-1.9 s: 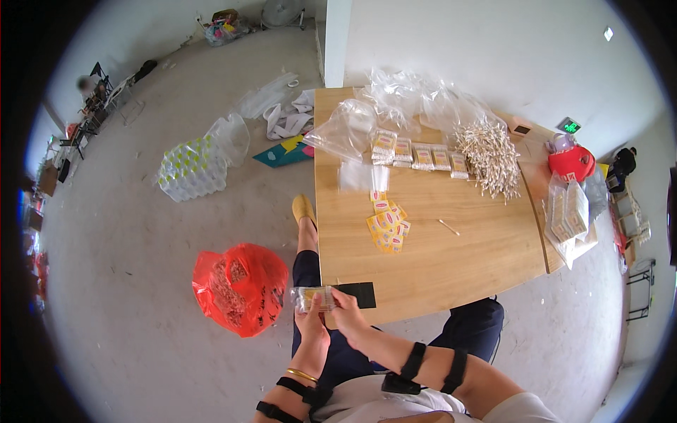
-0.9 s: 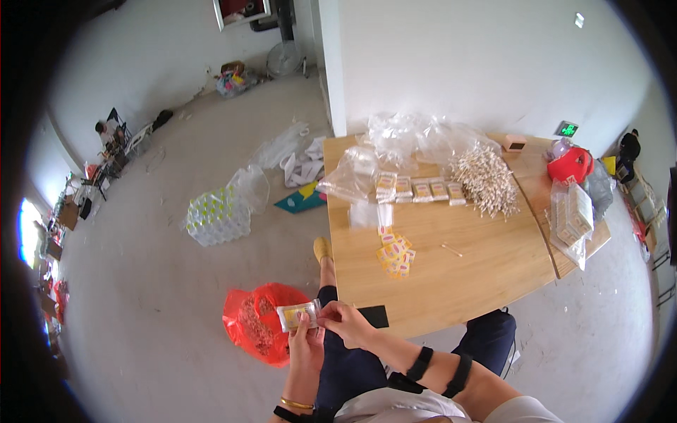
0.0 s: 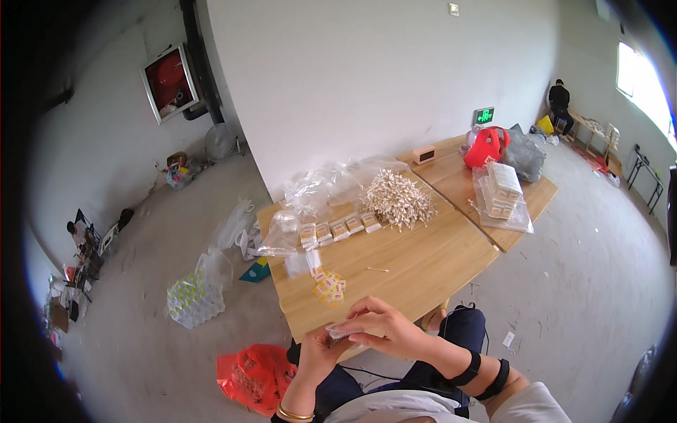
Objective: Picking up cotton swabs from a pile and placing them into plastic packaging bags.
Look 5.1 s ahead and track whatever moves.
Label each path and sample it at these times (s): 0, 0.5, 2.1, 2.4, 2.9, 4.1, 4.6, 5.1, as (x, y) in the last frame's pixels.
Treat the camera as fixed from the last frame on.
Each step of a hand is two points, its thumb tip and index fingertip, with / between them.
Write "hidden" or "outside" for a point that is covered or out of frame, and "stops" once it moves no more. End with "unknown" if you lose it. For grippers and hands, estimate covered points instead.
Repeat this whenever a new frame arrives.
filled cotton swab packet: (337, 333) (357, 322) (376, 306) (377, 306) (380, 321) (384, 313) (384, 303) (362, 268)
left hand: (354, 337)/(355, 328) (368, 329)/(363, 315) (360, 306)/(357, 305) (359, 302)/(355, 307) (376, 322)/(367, 324) (383, 326)/(379, 322) (382, 321)/(382, 319) (347, 309)/(351, 312)
right hand: (355, 338)/(342, 327) (366, 319)/(363, 314) (372, 303)/(373, 300) (375, 299)/(377, 300) (379, 320)/(388, 321) (382, 303)/(384, 305) (382, 294)/(381, 295) (364, 279)/(363, 283)

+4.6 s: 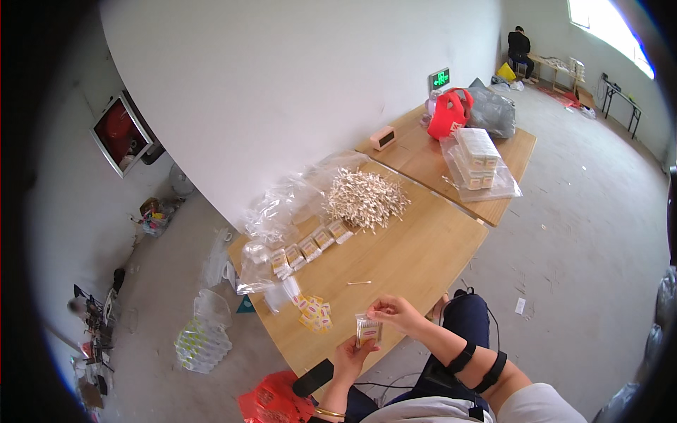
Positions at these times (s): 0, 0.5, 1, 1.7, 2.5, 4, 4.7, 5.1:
filled cotton swab packet: (368, 330) (341, 290) (309, 248) stops
empty small clear plastic bag: hidden hidden hidden (286, 320) (319, 352) (320, 378) (301, 394) (305, 389)
left hand: (375, 341)/(375, 337) (338, 331)/(344, 332) (282, 319)/(276, 323) (276, 323)/(278, 322) (313, 354)/(316, 355) (340, 389)/(314, 368) (314, 399)/(296, 387) (318, 394)/(300, 380)
right hand: (367, 316)/(366, 315) (348, 297)/(348, 299) (308, 256)/(311, 250) (319, 311)/(319, 314) (322, 354)/(328, 350) (328, 376)/(334, 376) (355, 346)/(359, 356) (361, 352)/(363, 361)

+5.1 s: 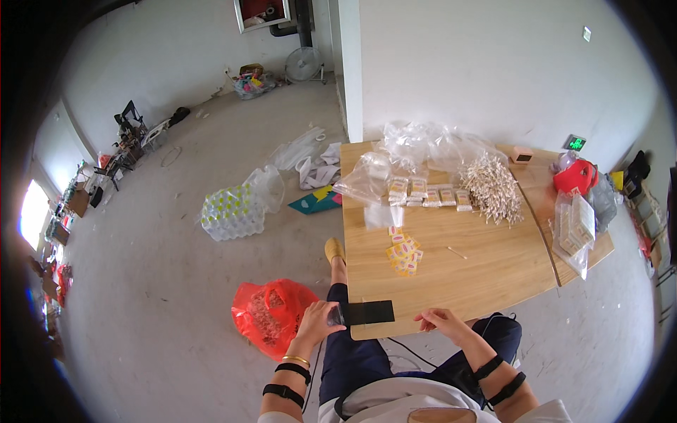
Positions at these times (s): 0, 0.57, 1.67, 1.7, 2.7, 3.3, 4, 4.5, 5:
small bunch of cotton swabs: hidden hidden (501, 199) (501, 196) (479, 240) (473, 244) (464, 260) (461, 273) (449, 278)
single cotton swab: (457, 253) (457, 253) (451, 268) (452, 267) (450, 269) (450, 272) hidden hidden hidden
left hand: (344, 328)/(337, 304) (380, 324)/(365, 289) (448, 297)/(451, 276) (449, 297)/(452, 276) (444, 296)/(450, 278) (442, 297)/(450, 280) (442, 297)/(446, 269) stops
right hand: (424, 311)/(415, 321) (425, 307)/(420, 312) (494, 200)/(497, 196) (494, 197)/(497, 191) (477, 254)/(482, 238) (469, 267)/(472, 255) (450, 277)/(451, 269) (478, 271)/(479, 267) (452, 272)/(450, 263)

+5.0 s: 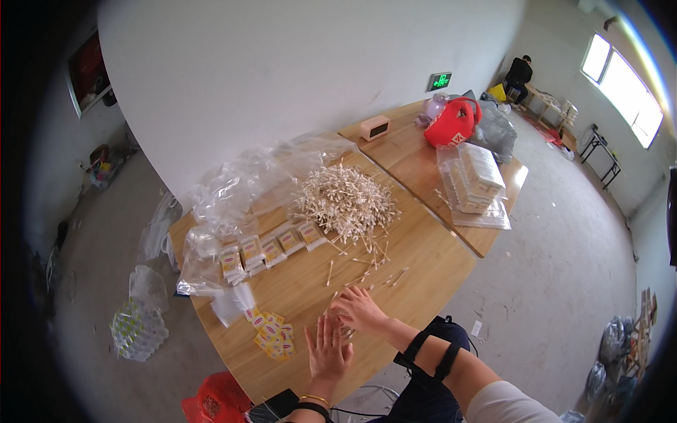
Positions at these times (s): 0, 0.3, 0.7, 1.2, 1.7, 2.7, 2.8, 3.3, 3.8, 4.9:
left hand: (350, 347)/(335, 319) (352, 345)/(333, 317) (351, 346)/(326, 318) (353, 339)/(331, 312) (352, 338)/(335, 310) (350, 337)/(323, 304) (355, 335)/(329, 302) (347, 335)/(324, 298) (351, 341)/(331, 312) (351, 336)/(332, 310)
right hand: (344, 314)/(336, 307) (339, 279)/(330, 269) (369, 287)/(362, 278) (341, 301)/(338, 297) (358, 282)/(350, 276) (361, 296)/(356, 290) (350, 297)/(344, 290) (372, 300)/(369, 294) (355, 333)/(356, 325) (385, 259)/(392, 254)

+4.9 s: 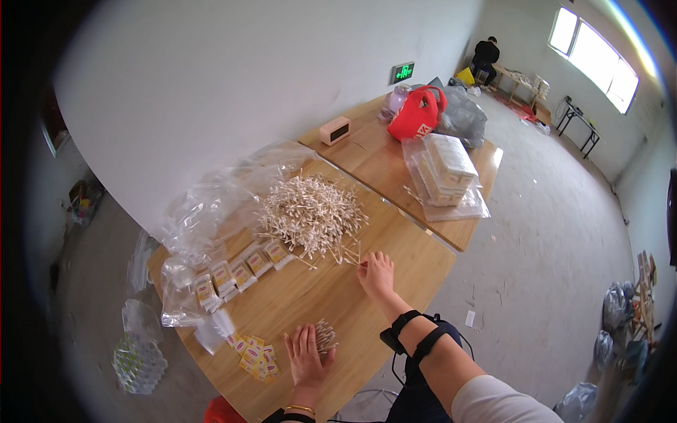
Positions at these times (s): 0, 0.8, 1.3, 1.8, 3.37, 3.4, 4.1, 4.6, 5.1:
right hand: (357, 268)/(364, 261) (334, 271)/(340, 263) (338, 291)/(339, 287) (326, 317)/(326, 309) (316, 279)/(315, 273) (313, 277)/(313, 272) (327, 311)/(323, 306) (316, 298)/(315, 296) (318, 305)/(317, 298)

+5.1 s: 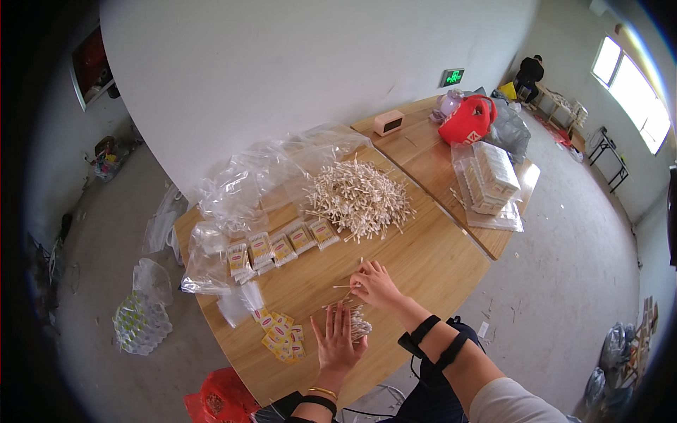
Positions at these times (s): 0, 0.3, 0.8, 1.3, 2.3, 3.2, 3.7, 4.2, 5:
small bunch of cotton swabs: (355, 321) (356, 321) (354, 323) (352, 322) (352, 320) (347, 319) (338, 319) (335, 309) (332, 302)
left hand: (363, 338)/(345, 308) (363, 338)/(346, 308) (364, 338)/(343, 308) (363, 339)/(342, 311) (365, 338)/(344, 309) (344, 318)/(319, 295) (364, 344)/(338, 315) (363, 333)/(334, 303) (359, 327)/(328, 298)
right hand: (354, 291)/(353, 283) (349, 285)/(351, 282) (333, 292)/(334, 288) (343, 288)/(341, 282) (369, 282)/(367, 273) (360, 298)/(355, 286) (390, 299)/(391, 285) unknown

